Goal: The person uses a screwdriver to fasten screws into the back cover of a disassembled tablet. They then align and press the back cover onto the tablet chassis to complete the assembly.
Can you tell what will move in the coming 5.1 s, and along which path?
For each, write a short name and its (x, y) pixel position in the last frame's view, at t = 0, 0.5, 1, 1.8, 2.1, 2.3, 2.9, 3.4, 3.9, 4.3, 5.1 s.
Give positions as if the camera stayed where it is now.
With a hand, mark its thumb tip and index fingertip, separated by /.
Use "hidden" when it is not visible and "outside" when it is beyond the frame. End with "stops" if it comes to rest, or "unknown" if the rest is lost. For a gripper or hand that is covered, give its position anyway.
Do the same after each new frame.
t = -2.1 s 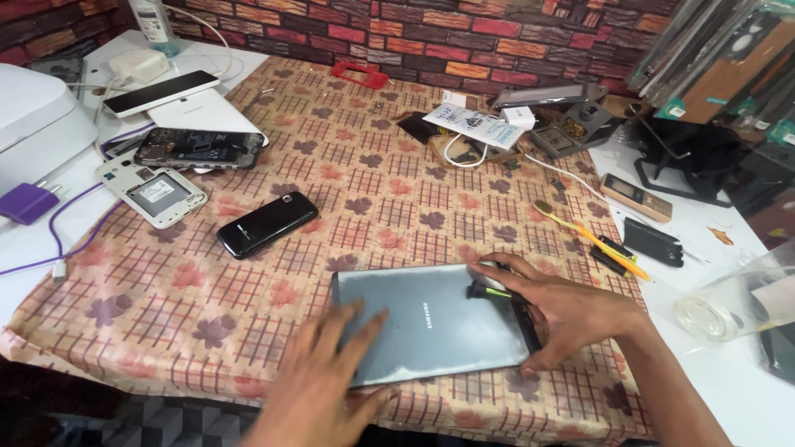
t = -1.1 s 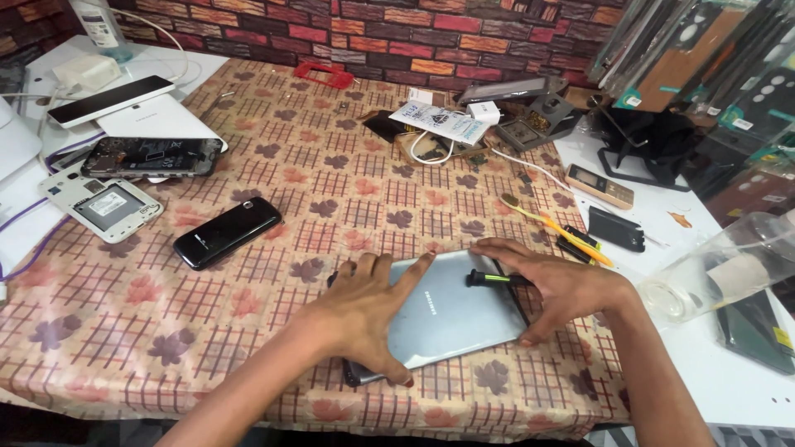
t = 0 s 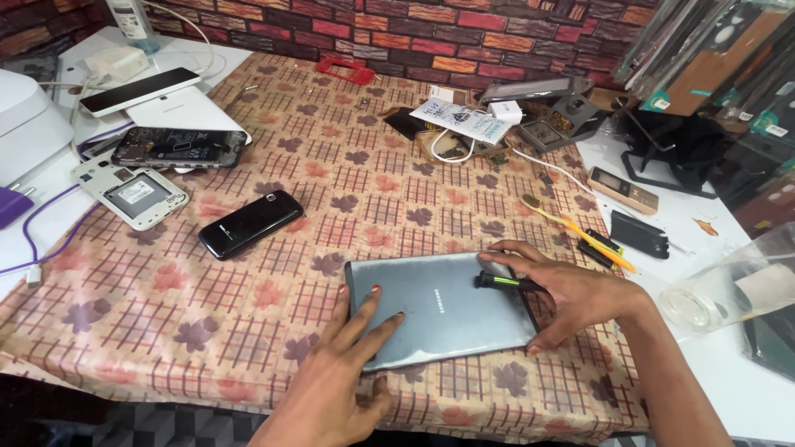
grey Samsung tablet: (441, 308) (439, 308) (441, 307) (439, 307) (440, 292) stops
black and green screwdriver: (507, 282) (509, 279) (507, 276) (504, 273) (500, 274) (501, 275) (504, 286) (501, 286) (502, 284) (506, 291) (484, 247)
left hand: (378, 397)/(398, 317) (378, 387)/(384, 330) (378, 378)/(381, 360) (370, 376)/(361, 328) (366, 338)/(348, 276) (363, 329)/(344, 267) (354, 334)/(357, 297) (357, 334)/(361, 303) (364, 334)/(359, 308) (350, 336)/(357, 329) (435, 255)/(418, 234)
right hand: (541, 361)/(479, 255) (543, 359)/(488, 247) (540, 362)/(482, 248) (536, 360)/(485, 248) (527, 368)/(486, 244) (522, 372)/(484, 243) (522, 372)/(472, 270) (523, 370)/(468, 272) (520, 370)/(472, 269) (522, 367)/(476, 283) (465, 261)/(492, 241)

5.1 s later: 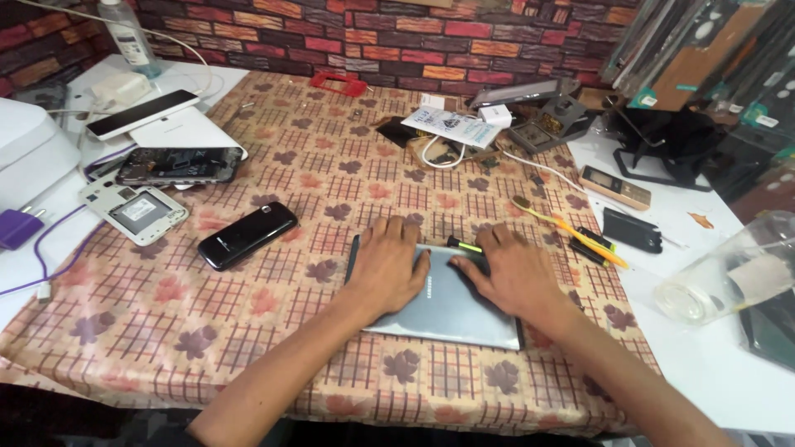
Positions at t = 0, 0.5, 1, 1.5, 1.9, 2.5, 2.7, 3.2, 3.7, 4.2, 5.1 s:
grey Samsung tablet: (431, 293) (428, 300) (424, 308) (420, 300) (454, 255) (295, 158) (276, 155) (263, 140) (244, 133) stops
black and green screwdriver: (473, 248) (467, 233) (460, 242) (499, 237) (544, 201) (536, 213) (531, 213) (518, 212) (515, 219) (504, 220) (503, 222)
white tablet back cover: (184, 132) (184, 132) (184, 132) (184, 132) (184, 132) (184, 132) (184, 132) (184, 132) (184, 132) (168, 136) (188, 151)
small glossy black phone: (247, 235) (247, 235) (247, 235) (247, 235) (247, 235) (247, 235) (247, 235) (247, 235) (190, 256) (164, 253) (164, 253)
dark opened phone with exposed internals: (179, 165) (179, 165) (179, 165) (179, 165) (179, 165) (179, 165) (179, 165) (179, 165) (141, 169) (114, 174) (66, 232)
white opened phone with empty battery bay: (133, 209) (133, 209) (133, 209) (133, 209) (133, 209) (133, 209) (133, 209) (133, 209) (107, 215) (85, 213) outside
left hand: (425, 258)/(408, 239) (420, 236)/(402, 243) (401, 221)/(378, 248) (371, 197)/(369, 215) (400, 218)/(397, 212) (287, 170)/(240, 159) (292, 171)/(243, 188) (303, 174)/(230, 158) (249, 185)/(227, 160) (212, 168)/(201, 140) (234, 186)/(262, 147)
right hand: (454, 262)/(481, 242) (470, 231)/(485, 261) (465, 240)/(487, 272) (486, 256)/(496, 264) (528, 211)/(519, 224) (529, 212)/(516, 216) (524, 215)/(508, 215) (512, 222)/(503, 228) (508, 229)/(501, 237) (501, 234)/(496, 240) (498, 236)/(494, 239)

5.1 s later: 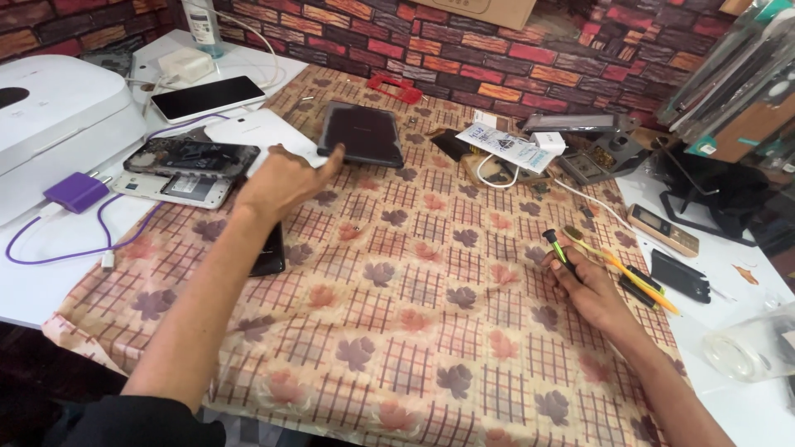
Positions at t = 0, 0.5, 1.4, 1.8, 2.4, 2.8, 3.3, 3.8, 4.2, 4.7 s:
black and green screwdriver: (560, 253) (560, 253) (561, 254) (561, 255) (584, 255) (554, 267) (548, 262) (564, 249) (605, 232) (590, 240)
white tablet back cover: (263, 137) (252, 125) (254, 125) (310, 133) (501, 302) (526, 331) (526, 330) (540, 322) (552, 293) (468, 207)
left hand: (302, 177)/(335, 144) (279, 166)/(301, 134) (277, 154)/(279, 141) (311, 167)/(333, 154) (490, 350)/(539, 385) (550, 429)/(560, 393) (551, 434)/(564, 393) (597, 423)/(598, 378) (628, 385)/(616, 354) (463, 191)/(459, 192)
right hand: (554, 266)/(547, 269) (554, 267)/(546, 267) (556, 265)/(546, 267) (554, 265)/(547, 266) (570, 256)/(566, 254) (546, 274)/(556, 269) (550, 272)/(557, 266) (561, 256)/(569, 249) (598, 242)/(584, 221) (586, 243)/(570, 230)

